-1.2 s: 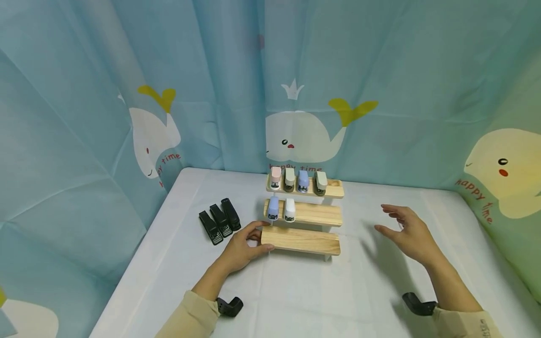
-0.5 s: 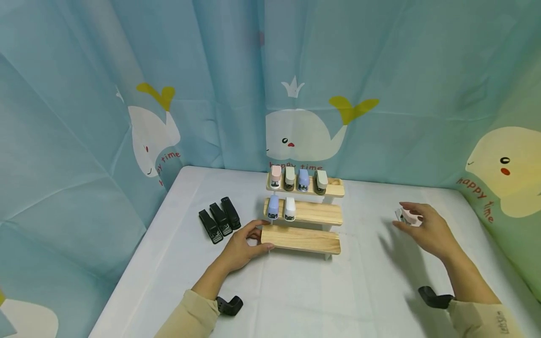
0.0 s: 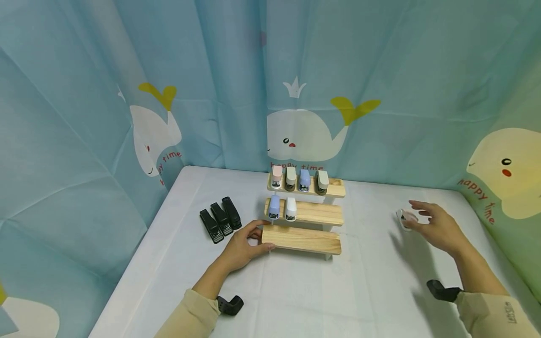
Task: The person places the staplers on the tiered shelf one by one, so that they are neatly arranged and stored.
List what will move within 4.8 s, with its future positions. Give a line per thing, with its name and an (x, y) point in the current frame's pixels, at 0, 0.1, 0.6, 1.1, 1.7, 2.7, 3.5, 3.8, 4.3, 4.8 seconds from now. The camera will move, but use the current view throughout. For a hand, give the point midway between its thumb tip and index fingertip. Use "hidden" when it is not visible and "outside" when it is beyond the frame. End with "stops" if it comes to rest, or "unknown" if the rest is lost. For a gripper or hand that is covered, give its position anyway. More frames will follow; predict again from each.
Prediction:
small pink stapler: (407, 219) (407, 219) (407, 219) (407, 217) (406, 216) (407, 217) (408, 219) (406, 221) (403, 222) (397, 222)
right hand: (415, 211) (416, 211) (418, 214) (418, 215) (415, 213) (414, 217) (415, 219) (415, 220) (410, 220) (404, 221)

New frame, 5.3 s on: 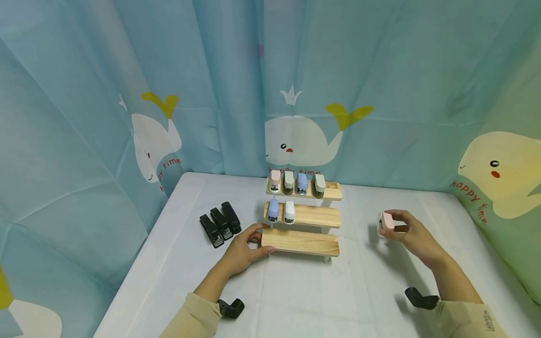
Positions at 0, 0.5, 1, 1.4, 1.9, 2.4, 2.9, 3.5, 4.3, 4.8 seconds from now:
small pink stapler: (385, 223) (379, 220) (370, 219) (364, 218) (354, 216) (345, 216) (335, 216) (321, 215) (310, 214) (308, 213)
right hand: (393, 221) (386, 220) (377, 219) (370, 218) (361, 217) (352, 217) (342, 216) (327, 217) (316, 215) (314, 213)

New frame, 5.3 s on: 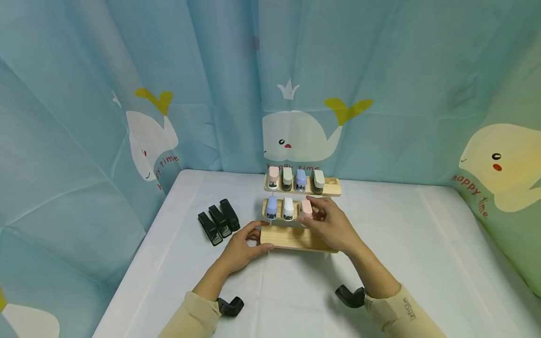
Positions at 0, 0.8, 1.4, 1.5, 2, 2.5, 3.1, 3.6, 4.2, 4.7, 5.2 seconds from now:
right hand: (313, 207) (313, 205) (314, 206) (314, 206) (316, 209) (319, 214) (331, 215) (348, 217) (354, 219) (350, 229) (343, 239)

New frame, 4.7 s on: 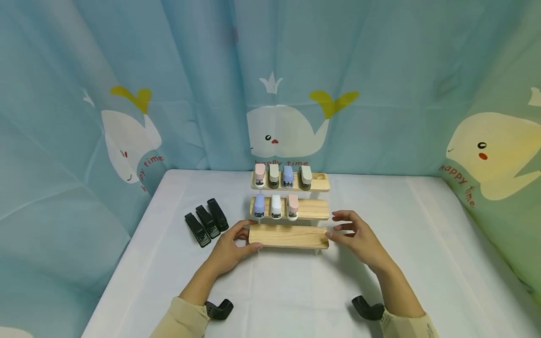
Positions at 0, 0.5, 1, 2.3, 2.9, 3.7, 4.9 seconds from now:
left hand: (270, 234) (270, 234) (270, 234) (270, 233) (266, 229) (241, 217) (204, 223)
right hand: (340, 224) (333, 235) (332, 240) stops

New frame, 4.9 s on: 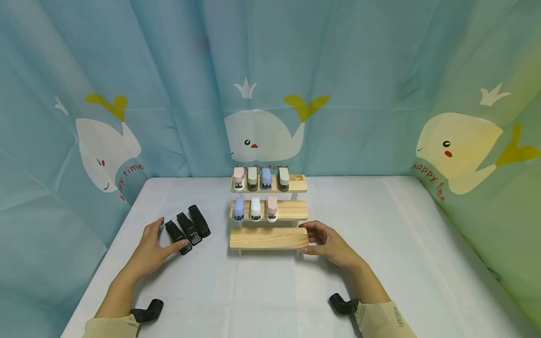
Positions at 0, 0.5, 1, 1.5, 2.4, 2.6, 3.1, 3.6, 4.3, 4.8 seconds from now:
black stapler: (178, 237) (178, 236) (178, 237) (175, 238) (174, 232) (174, 231) (176, 230) (180, 228) (190, 231) (201, 235)
left hand: (184, 230) (185, 231) (186, 232) (183, 233) (183, 225) (183, 225) (185, 223) (189, 222) (201, 226) (212, 230)

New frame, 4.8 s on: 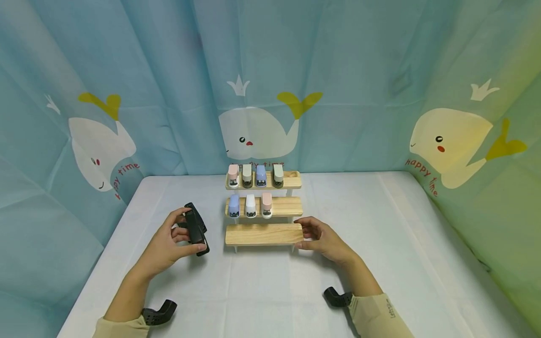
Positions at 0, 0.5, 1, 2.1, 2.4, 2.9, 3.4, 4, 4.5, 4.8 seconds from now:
black stapler: (196, 232) (204, 235) (215, 238) (233, 243) (237, 246) (244, 246) (254, 245) (262, 244) (269, 244) (272, 244)
left hand: (207, 227) (217, 230) (228, 233) (247, 237) (251, 239) (260, 240) (270, 242) (278, 240) (284, 240) (286, 240)

